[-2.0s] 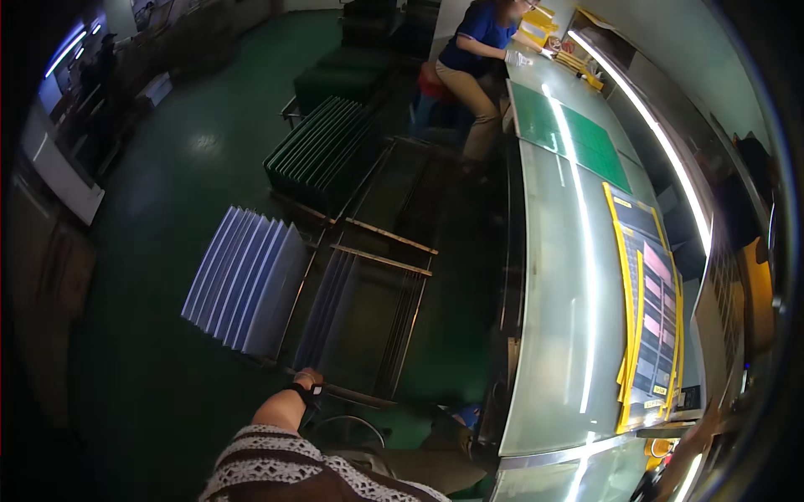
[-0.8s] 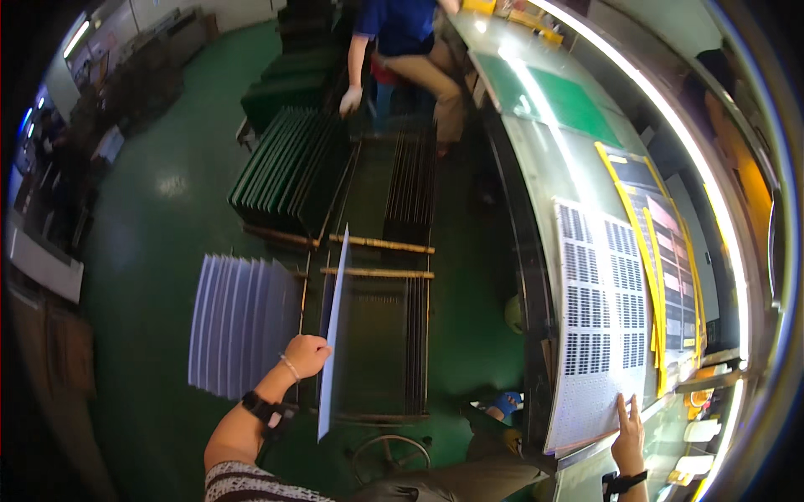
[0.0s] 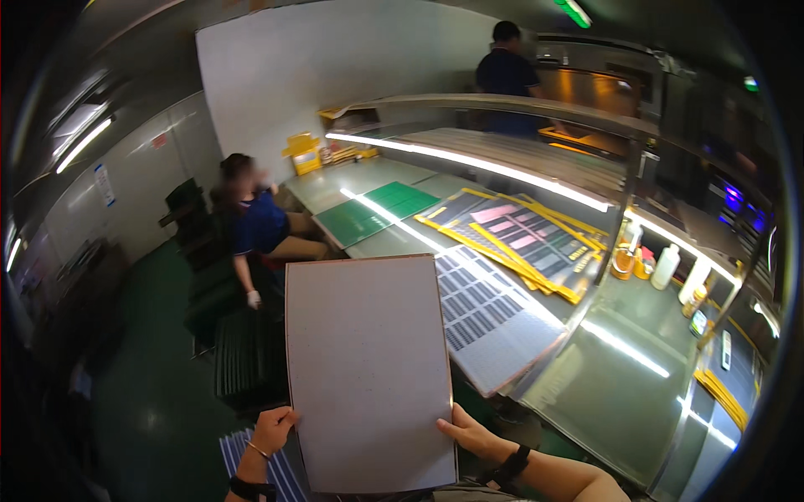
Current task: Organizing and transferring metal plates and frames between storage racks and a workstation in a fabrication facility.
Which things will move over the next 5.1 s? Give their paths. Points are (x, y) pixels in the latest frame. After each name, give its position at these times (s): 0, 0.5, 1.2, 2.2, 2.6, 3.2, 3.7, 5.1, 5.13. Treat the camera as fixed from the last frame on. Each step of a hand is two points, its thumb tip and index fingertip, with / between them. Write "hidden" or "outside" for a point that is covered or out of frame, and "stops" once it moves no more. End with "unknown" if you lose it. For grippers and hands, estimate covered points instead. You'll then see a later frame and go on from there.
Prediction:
pale blue copper-edged plate: (487, 314) (487, 314) (484, 322) (468, 316) (497, 291) (477, 325) (462, 342) (525, 332) (525, 332)
pale blue copper-edged plate: (371, 374) (557, 359) (615, 414) stops
clear film with black grid pattern: (487, 314) (487, 314) (483, 322) (468, 318) hidden hidden hidden hidden hidden
clear film with fine grey pattern: hidden hidden hidden hidden (497, 293) (477, 327) (469, 305) (634, 419) (634, 420)
left hand: (300, 413)/(298, 424) (479, 318)/(480, 325) (437, 351)/(427, 361) (463, 380)/(472, 390) (436, 356)/(460, 358) (444, 367)/(460, 361) (431, 361)/(442, 364) (570, 338)/(571, 343) (570, 337)/(571, 342)
right hand: (437, 422)/(434, 410) (533, 454)/(524, 462) (584, 460)/(566, 463) (501, 393)/(492, 374) (578, 311)/(570, 314) (478, 418)/(480, 399) (509, 353)/(506, 353) (653, 497)/(654, 501) (653, 498)/(653, 501)

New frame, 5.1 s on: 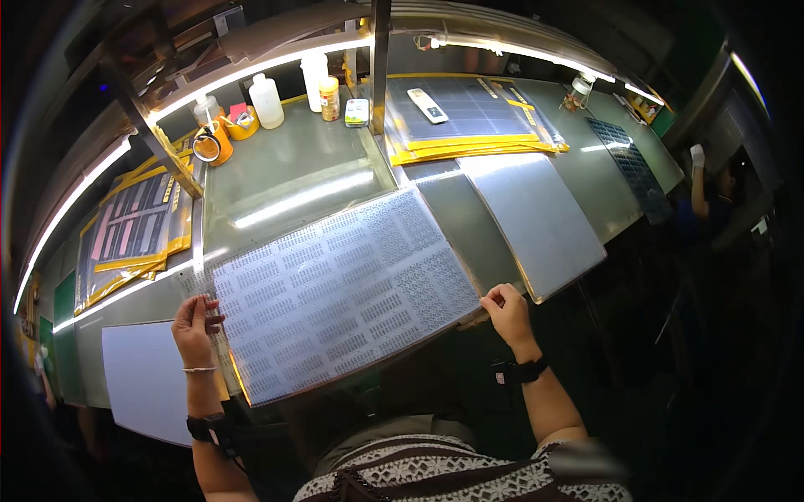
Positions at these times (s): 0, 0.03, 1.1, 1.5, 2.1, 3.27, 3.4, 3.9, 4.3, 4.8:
pale blue copper-edged plate: (144, 379) (144, 379) (144, 379) (144, 379) (144, 379) (144, 379) (144, 379) (144, 379) (144, 379) (164, 386)
pale blue copper-edged plate: (342, 295) (342, 295) (342, 295) (342, 295) (342, 295) (342, 295) (342, 295) (330, 315) (322, 258) (345, 267)
clear film with fine grey pattern: (342, 295) (343, 295) (333, 298) (332, 296) (341, 296) (369, 318) (369, 318) (329, 318) hidden hidden
left hand: (198, 300)/(206, 299) (198, 300)/(206, 298) (227, 281)/(215, 269) (231, 278)/(223, 267) (229, 283)/(219, 269) (248, 425)/(231, 424) (254, 422)/(237, 418) (188, 388)/(196, 401) (106, 430)/(111, 436) (177, 423)/(177, 417)
right hand: (485, 299)/(491, 300) (485, 300)/(491, 301) (489, 303)/(498, 303) (490, 302)/(496, 298) (430, 208)/(417, 191) (480, 325)/(467, 313) (473, 319)/(460, 309) (500, 269)/(494, 268) (437, 169)/(428, 173) (441, 201)/(441, 194)

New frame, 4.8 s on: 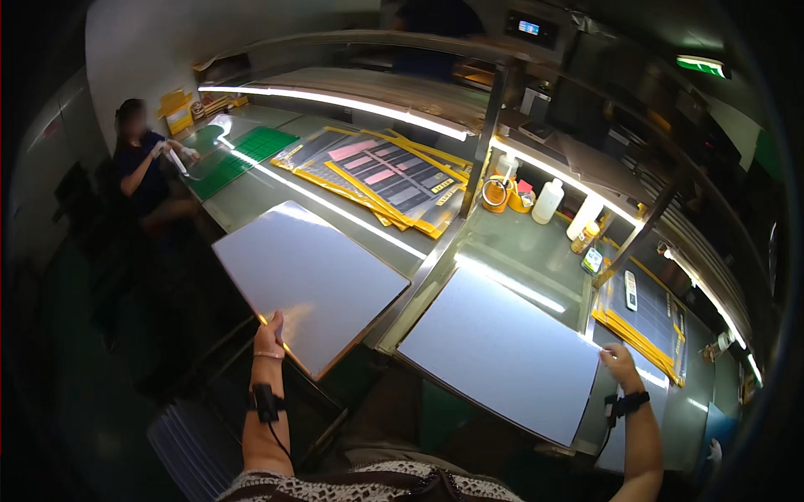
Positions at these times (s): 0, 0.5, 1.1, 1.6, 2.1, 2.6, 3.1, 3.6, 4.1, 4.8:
pale blue copper-edged plate: (310, 282) (351, 217) (285, 283) (291, 283) (177, 344) (223, 388) (253, 383) (257, 374) stops
clear film with black grid pattern: hidden hidden (298, 283) (296, 283) (447, 159) (533, 320) (537, 324) (542, 326) (542, 336) (541, 336)
left hand: (284, 308)/(286, 305) (299, 287)/(311, 277) (257, 339)/(291, 318) (297, 325)/(297, 316) (192, 391)/(189, 383) (255, 417)/(246, 412) (285, 414)/(275, 410) (289, 407)/(279, 399) stops
right hand: (601, 361)/(602, 357) (456, 288)/(446, 270) (322, 380)/(319, 372) (332, 354)/(324, 349) (632, 229)/(621, 209) (612, 392)/(601, 369) (587, 411)/(584, 385) (582, 417)/(583, 392) (579, 420)/(582, 396) (587, 427)/(593, 406)

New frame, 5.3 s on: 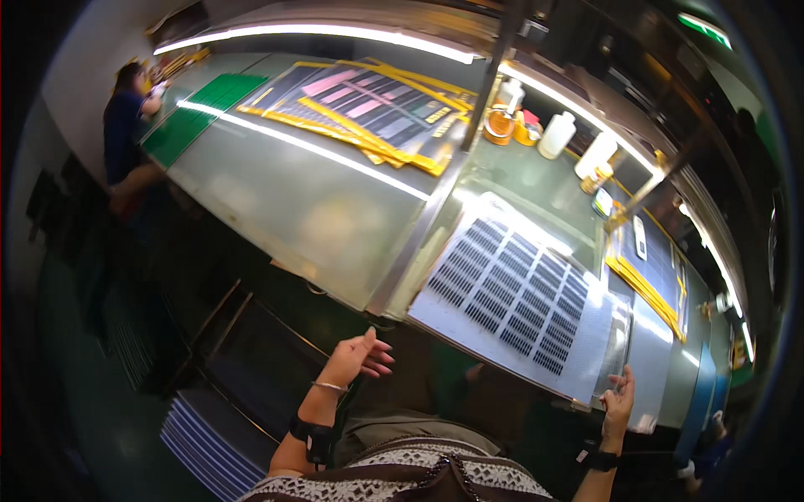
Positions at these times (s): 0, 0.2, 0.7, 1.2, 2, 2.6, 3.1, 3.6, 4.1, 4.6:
clear film with black grid pattern: (525, 301) (527, 317) (536, 330) (559, 337) (519, 315) stops
left hand: (370, 331)/(383, 347) (398, 335)/(402, 346) (403, 321)/(402, 334) (450, 326)/(463, 355) (379, 305)/(377, 304) (379, 304)/(376, 304) (393, 315)/(393, 306) (390, 314)/(407, 302) (448, 265)/(448, 242) (471, 232)/(463, 205)
right hand: (609, 393)/(625, 369) (605, 413)/(619, 393) (600, 419)/(599, 410) (624, 422)/(620, 413) (580, 404)/(581, 408) (578, 404)/(580, 408) (583, 407)/(585, 413) (593, 363)/(600, 341) (598, 323)/(605, 301) (602, 325)/(607, 301)

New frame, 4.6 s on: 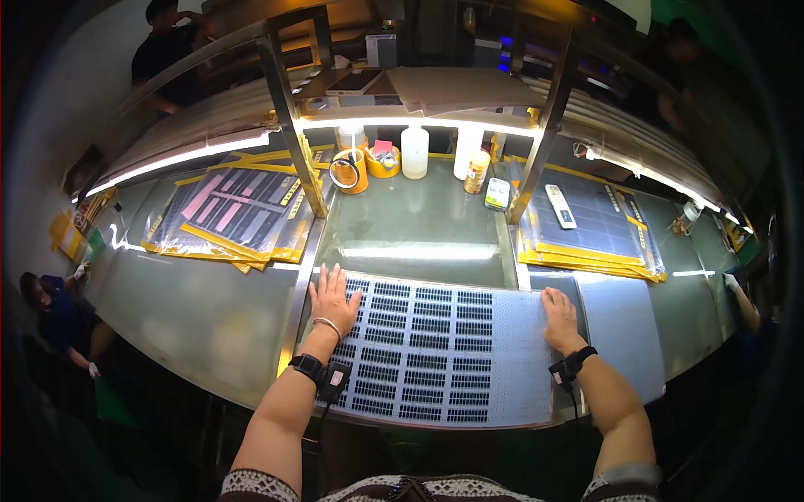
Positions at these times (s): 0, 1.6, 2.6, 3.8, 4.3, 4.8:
pale blue copper-edged plate: (440, 353) (440, 353) (333, 5) hidden hidden hidden
clear film with black grid pattern: (440, 353) (436, 379) (344, 6) hidden hidden hidden
glossy pale blue copper-edged plate: hidden hidden hidden (270, 491) (269, 479) (248, 490)
left hand: (358, 295)/(341, 272) (343, 315)/(324, 290) (328, 406)/(360, 379) (305, 486)/(307, 487) (286, 487)/(292, 491) (251, 497)/(257, 501)
right hand: (550, 320)/(545, 293) (549, 401)/(551, 377) (535, 159)/(528, 136) (290, 396)/(272, 375) (297, 396)/(280, 376) (293, 400)/(279, 379)

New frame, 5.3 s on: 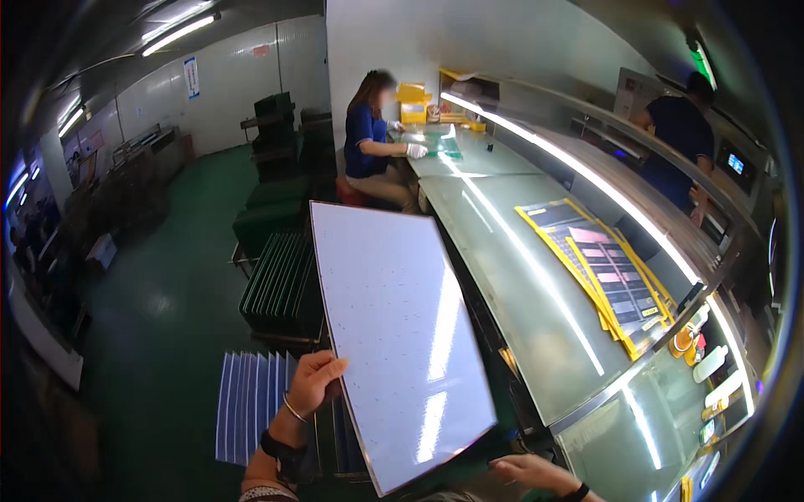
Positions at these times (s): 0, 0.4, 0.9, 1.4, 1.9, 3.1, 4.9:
glossy pale blue copper-edged plate: (400, 339) (536, 363) (599, 404) (647, 370) (703, 334) (609, 468) (609, 468)
left hand: (345, 360)/(345, 375) (456, 404)/(448, 419) (522, 447)/(511, 460) (582, 395)/(591, 393) (657, 398)/(665, 387) (495, 438)/(490, 442) outside/(502, 470)
right hand: (499, 466)/(496, 463) (557, 485)/(575, 458) outside/(608, 501) (614, 501)/(638, 479) (628, 479)/(622, 467) unknown

